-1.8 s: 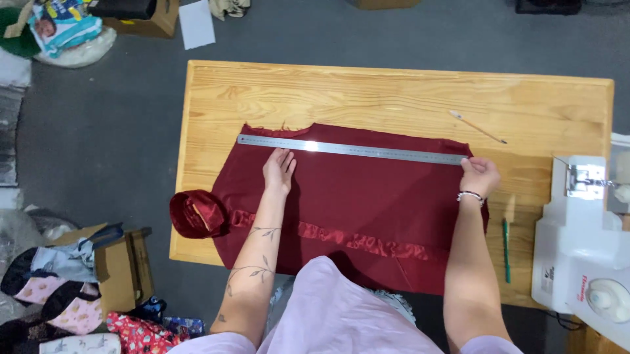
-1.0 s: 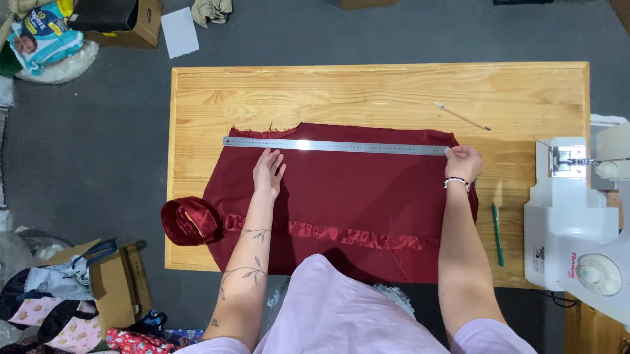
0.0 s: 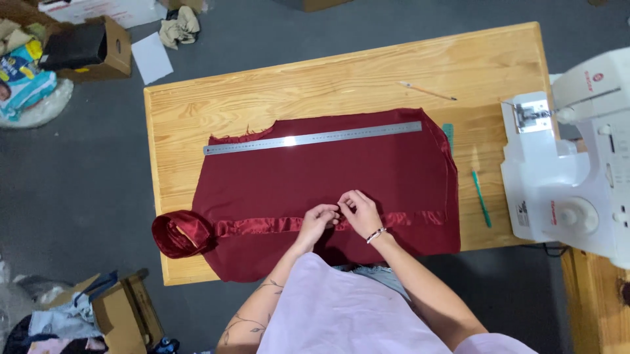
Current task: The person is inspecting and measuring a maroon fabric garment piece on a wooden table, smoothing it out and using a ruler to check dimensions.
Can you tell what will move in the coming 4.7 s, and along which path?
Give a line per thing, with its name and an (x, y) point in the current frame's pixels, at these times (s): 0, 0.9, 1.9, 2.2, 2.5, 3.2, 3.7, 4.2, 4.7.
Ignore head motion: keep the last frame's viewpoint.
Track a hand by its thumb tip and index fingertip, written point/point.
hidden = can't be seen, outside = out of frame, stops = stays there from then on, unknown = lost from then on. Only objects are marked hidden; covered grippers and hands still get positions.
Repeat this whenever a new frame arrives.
left hand: (334, 214)/(337, 208) (349, 226)/(354, 223) (471, 322)/(469, 310) (457, 328)/(452, 311) (461, 332)/(455, 314) (445, 324)/(443, 308) (441, 330)/(435, 311) (429, 321)/(425, 306) (402, 284)/(393, 254)
right hand: (341, 204)/(340, 200) (354, 229)/(353, 225) (505, 316)/(506, 312) (499, 312)/(499, 308) (499, 314)/(499, 310) (493, 315)/(493, 311) (477, 310)/(474, 305) (449, 296)/(447, 291) (413, 266)/(412, 250)

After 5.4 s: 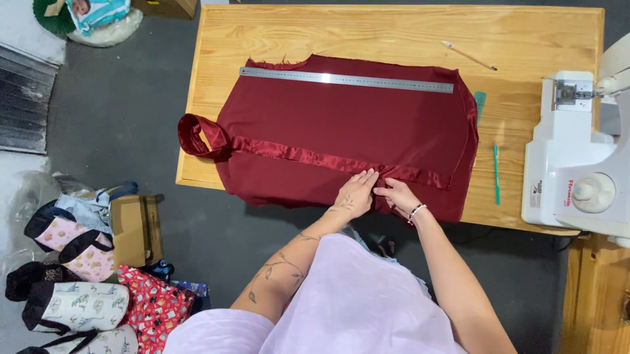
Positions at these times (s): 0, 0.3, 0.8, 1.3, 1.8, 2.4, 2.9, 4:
left hand: (368, 196)/(377, 173) (370, 197)/(376, 174) (371, 199)/(376, 173) (369, 200)/(374, 176) (424, 183)/(429, 178) (448, 175)/(447, 173) (438, 195)/(444, 189) (416, 220)/(429, 195)
right hand: (372, 190)/(378, 183) (376, 186)/(380, 185) (400, 196)/(405, 185) (449, 200)/(452, 189) (440, 196)/(450, 189) (443, 199)/(450, 195) (450, 187)/(461, 178) (428, 188)/(430, 173)

